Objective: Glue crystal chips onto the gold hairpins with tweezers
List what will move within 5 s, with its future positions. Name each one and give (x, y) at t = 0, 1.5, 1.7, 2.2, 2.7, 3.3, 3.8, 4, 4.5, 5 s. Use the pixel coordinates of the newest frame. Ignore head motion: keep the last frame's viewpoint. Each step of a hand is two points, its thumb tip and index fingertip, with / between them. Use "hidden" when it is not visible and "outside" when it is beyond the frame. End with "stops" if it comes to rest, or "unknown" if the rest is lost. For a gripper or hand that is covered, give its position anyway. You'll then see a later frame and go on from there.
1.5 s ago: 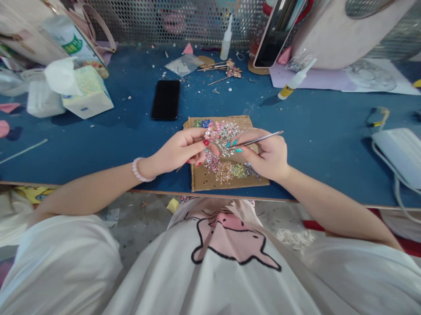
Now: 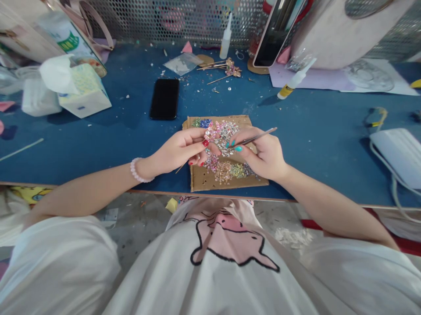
metal tweezers: (252, 139) (230, 148) stops
left hand: (209, 145)/(215, 147) (210, 144)/(224, 139) (210, 144)/(224, 140) (211, 144)/(224, 140) (211, 145)/(224, 138) (211, 146)/(225, 139) (210, 145)/(224, 144) (210, 145)/(224, 140) stops
right hand: (236, 147)/(232, 147) (231, 147)/(232, 157) (231, 148)/(231, 157) (231, 147)/(230, 154) (230, 147)/(231, 155) (230, 148)/(229, 152) (230, 148)/(229, 153) (230, 149)/(228, 152) (229, 150)/(227, 152) (230, 148)/(224, 147)

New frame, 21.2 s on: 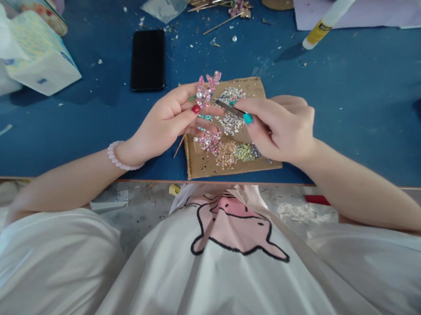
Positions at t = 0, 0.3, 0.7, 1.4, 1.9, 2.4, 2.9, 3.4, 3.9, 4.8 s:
gold hairpin with pink crystal flowers: (201, 99) (204, 100) (202, 98) (203, 101) (202, 101) (203, 100) (207, 105) (206, 104) (205, 104) (207, 108)
metal tweezers: (243, 115) (246, 111) (253, 105) (259, 108) (269, 97) (257, 110) (270, 131) (252, 124) (251, 131) (235, 134)
left hand: (203, 110)/(213, 86) (205, 112)/(211, 88) (207, 108)/(207, 106) (208, 109)/(210, 111) (207, 107)/(207, 111) (209, 108)/(206, 110) (213, 112)/(219, 103) (211, 115)/(223, 112) (211, 115)/(222, 113) (215, 120)/(229, 117)
right hand: (255, 114)/(230, 110) (256, 111)/(238, 109) (256, 109)/(244, 109) (246, 112)/(243, 113) (241, 115)/(260, 101) (237, 120)/(230, 121) (241, 131)/(232, 131) (244, 133)/(226, 127) (248, 132)/(225, 135) (238, 134)/(221, 141)

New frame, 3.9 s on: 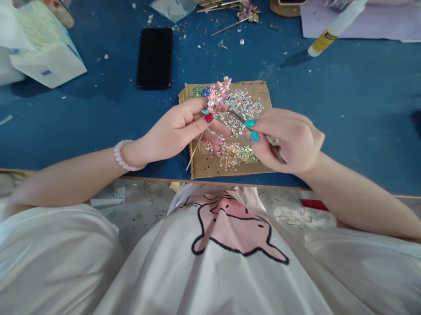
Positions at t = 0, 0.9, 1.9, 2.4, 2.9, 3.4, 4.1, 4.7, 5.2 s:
metal tweezers: (258, 134) (241, 136) (241, 136) (241, 136) (240, 136) (241, 137) (246, 132) (250, 131) (250, 131)
left hand: (218, 116)/(228, 114) (222, 121)/(235, 119) (221, 121)/(235, 118) (219, 122)/(234, 120) (219, 120)/(230, 116) (219, 119)/(229, 115) (216, 114)/(221, 107) (215, 116)/(223, 109) (217, 118)/(226, 108)
right hand: (254, 135)/(231, 136) (244, 137)/(226, 142) (243, 136)/(233, 143) (243, 136)/(234, 145) (242, 138)/(233, 146) (243, 139)/(234, 146) (247, 134)/(236, 141) (254, 129)/(237, 142) (254, 129)/(235, 140)

